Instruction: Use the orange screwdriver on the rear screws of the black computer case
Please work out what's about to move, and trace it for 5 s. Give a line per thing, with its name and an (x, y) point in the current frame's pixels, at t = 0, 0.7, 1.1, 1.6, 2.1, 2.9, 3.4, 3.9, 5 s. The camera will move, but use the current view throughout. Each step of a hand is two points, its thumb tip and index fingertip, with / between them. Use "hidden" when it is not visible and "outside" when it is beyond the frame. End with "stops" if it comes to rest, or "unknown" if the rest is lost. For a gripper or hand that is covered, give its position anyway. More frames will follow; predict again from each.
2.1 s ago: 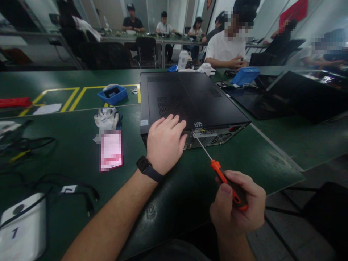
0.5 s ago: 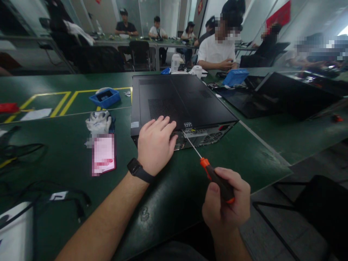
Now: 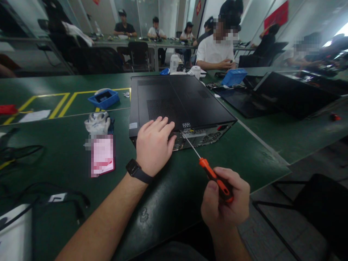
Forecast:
orange and black screwdriver: (205, 165) (205, 165) (206, 166) (210, 164) (208, 149) (198, 170) stops
right hand: (208, 182)/(218, 172) (210, 181)/(218, 172) (211, 182)/(219, 173) (212, 182)/(223, 174) (196, 164)/(207, 160) (200, 183)/(206, 180) (202, 182)/(209, 180) unknown

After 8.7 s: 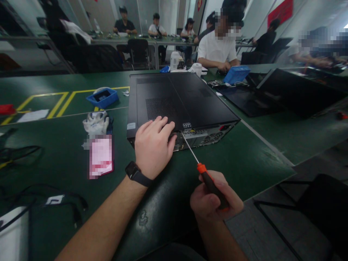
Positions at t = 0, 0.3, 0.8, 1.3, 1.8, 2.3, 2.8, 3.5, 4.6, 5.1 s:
right hand: (211, 195)/(221, 182) (211, 198)/(217, 182) (213, 196)/(223, 184) (210, 198)/(218, 182) (209, 192)/(218, 184) (210, 189)/(217, 179) (212, 192)/(219, 179) (212, 190)/(219, 177) (213, 188)/(219, 176) (213, 185)/(218, 176)

